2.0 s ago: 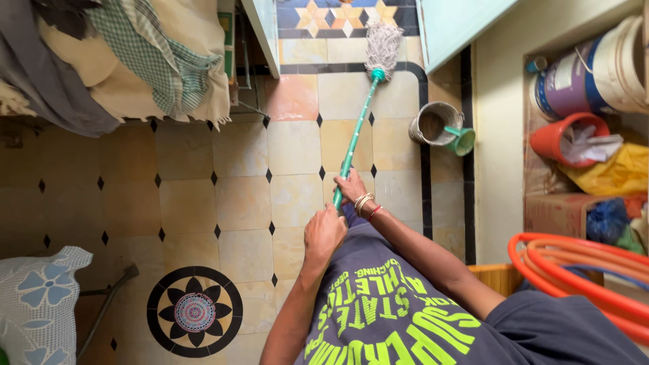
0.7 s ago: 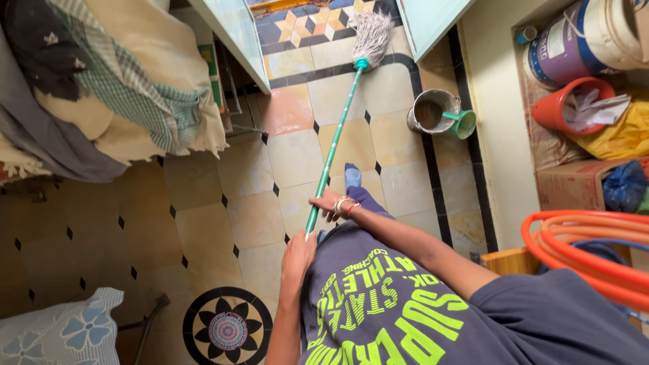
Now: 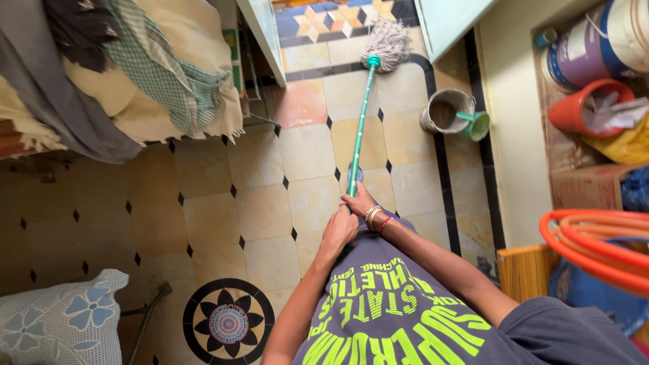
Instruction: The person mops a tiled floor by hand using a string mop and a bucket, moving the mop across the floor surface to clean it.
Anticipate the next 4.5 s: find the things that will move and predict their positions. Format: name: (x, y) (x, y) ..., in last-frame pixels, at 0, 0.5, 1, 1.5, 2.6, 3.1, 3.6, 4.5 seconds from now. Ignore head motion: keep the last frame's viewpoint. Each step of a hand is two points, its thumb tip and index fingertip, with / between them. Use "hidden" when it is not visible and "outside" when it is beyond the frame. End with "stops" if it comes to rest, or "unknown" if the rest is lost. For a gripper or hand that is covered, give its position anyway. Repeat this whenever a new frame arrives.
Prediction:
string mop with green handle: (363, 117) (351, 89) (355, 121) (363, 174) (356, 232) (323, 266) (298, 294) (309, 301)
left hand: (351, 214)/(345, 209) (353, 164)/(351, 171) (346, 199)/(347, 207) (365, 258)/(365, 269) (348, 331)/(346, 340) (313, 357)/outside outside outside
right hand: (342, 195)/(349, 187) (343, 148)/(352, 143) (333, 187)/(334, 194) (351, 248)/(359, 240) (338, 320)/(347, 307) (299, 346)/(311, 330) outside/(287, 352) (284, 345)/(283, 347)

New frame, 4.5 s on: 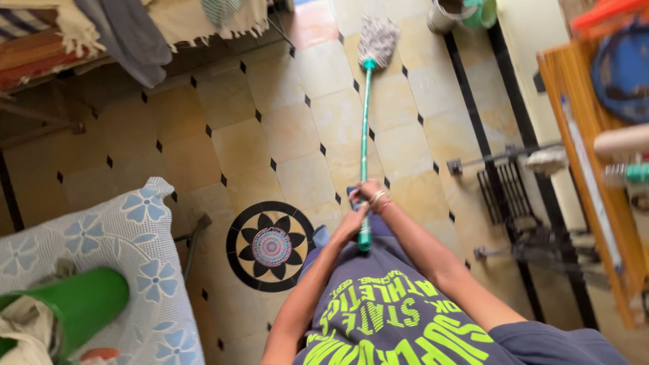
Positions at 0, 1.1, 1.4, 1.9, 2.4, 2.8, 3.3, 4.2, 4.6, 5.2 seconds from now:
string mop with green handle: (365, 127) (400, 206) (408, 207) (415, 163) (376, 105) (368, 69) (356, 8) outside outside outside
left hand: (365, 202)/(365, 225) (423, 265)/(414, 257) (421, 269)/(421, 269) (444, 228)/(443, 227) (406, 171)/(406, 173) (405, 135)/(404, 139) (406, 71)/(404, 61) (357, 41)/(344, 25) (363, 44)/(352, 32) (365, 52)/(356, 47)
right hand: (352, 179)/(351, 183) (438, 324)/(442, 311) (449, 329)/(454, 313) (484, 269)/(488, 257) (433, 205)/(436, 194) (430, 162)/(432, 151) (425, 74)/(424, 68) outside (390, 10)/(391, 9) (454, 57)/(448, 42)

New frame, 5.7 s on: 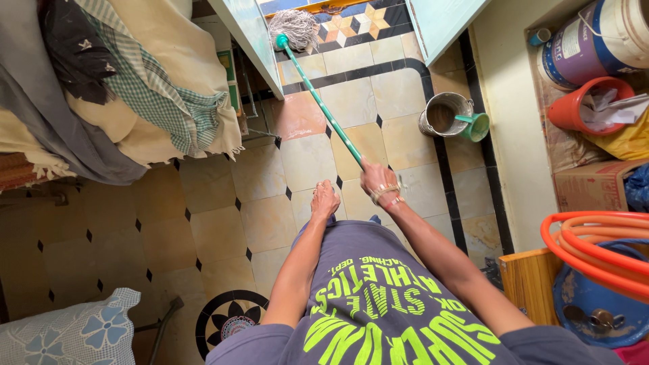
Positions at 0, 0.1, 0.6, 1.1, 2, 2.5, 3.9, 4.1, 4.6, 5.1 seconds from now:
string mop with green handle: (313, 93) (312, 88) (325, 101) (350, 134) (317, 232) (316, 281) (325, 311) (331, 292) (341, 246) (342, 273)
left hand: (334, 193)/(328, 184) (334, 193)/(327, 184) (355, 198)/(348, 184) (357, 240)/(350, 224) (343, 306)/(344, 302) (344, 337)/(343, 340) outside/(347, 359) (356, 364)/(347, 347) (352, 332)/(345, 311) (349, 353)/(345, 336)
right hand: (366, 172)/(364, 163) (362, 161)/(362, 155) (375, 190)/(376, 180) (388, 237)/(391, 220) (332, 344)/(339, 324) outside outside outside (351, 333)/(354, 323) outside/(354, 363)

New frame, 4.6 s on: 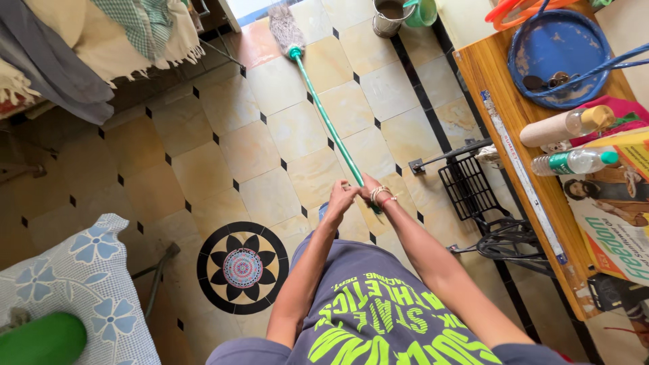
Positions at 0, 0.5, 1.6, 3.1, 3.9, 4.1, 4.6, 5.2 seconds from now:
string mop with green handle: (321, 112) (332, 138) (330, 157) (284, 184) (159, 221) (171, 223) (242, 221) (278, 247)
left hand: (360, 188)/(348, 180) (365, 211)/(357, 204) (365, 217)/(371, 220) (320, 239)/(319, 251) (211, 261)/(229, 263) (225, 265)/(243, 266) (274, 274)/(292, 286) (309, 312)/(311, 319)
right hand: (359, 191)/(360, 184) (373, 233)/(374, 224) (372, 264)/(375, 242) (315, 293)/(316, 264) (240, 316)/(231, 288) (255, 325)/(247, 293) (288, 359)/(289, 322) (299, 364)/(305, 360)

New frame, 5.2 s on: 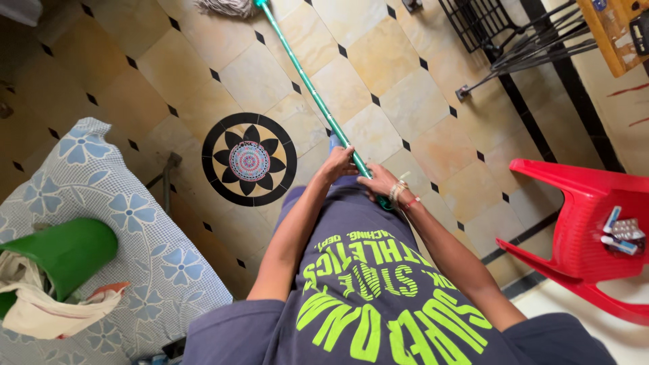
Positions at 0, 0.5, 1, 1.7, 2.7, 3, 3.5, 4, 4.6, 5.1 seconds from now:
string mop with green handle: (307, 82) (315, 123) (339, 153) (430, 249) (458, 271) (456, 274) (444, 262) (421, 271) (374, 255) (344, 194)
left hand: (353, 146)/(356, 155) (352, 190)/(358, 196) (396, 220)/(400, 226) (452, 267)/(451, 250) (454, 246)/(444, 244) (469, 256)/(451, 257) (456, 257)/(445, 258) (399, 258)/(409, 251) (378, 251)/(375, 251) (341, 210)/(351, 211)
right hand: (359, 180)/(363, 179) (355, 205)/(355, 189) (420, 252)/(419, 232) outside/(517, 341) outside outside outside/(527, 339) outside/(471, 360) outside/(387, 364) (340, 274)/(332, 259)

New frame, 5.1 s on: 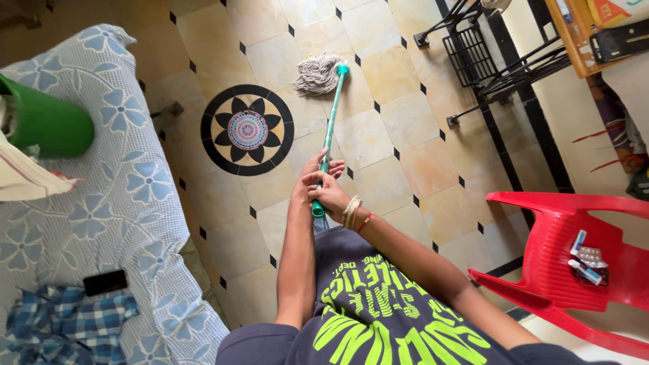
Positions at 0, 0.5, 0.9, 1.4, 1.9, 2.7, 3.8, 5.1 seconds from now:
string mop with green handle: (331, 127) (338, 102) (347, 72) (374, 20) (376, 3) (404, 31) (385, 24) (425, 18)
left hand: (324, 148)/(332, 157) (333, 167)/(336, 175) (336, 146)/(340, 152) (366, 95)/(366, 106) (370, 85)/(372, 91) (426, 100)/(418, 105) (379, 109)/(371, 109) (419, 97)/(403, 103)
right hand: (309, 195)/(305, 180) (332, 179)/(343, 168) (333, 149)/(337, 149) (360, 103)/(360, 98) (365, 90)/(369, 81) (409, 125)/(410, 110) (378, 110)/(380, 104) (452, 117)/(454, 110)

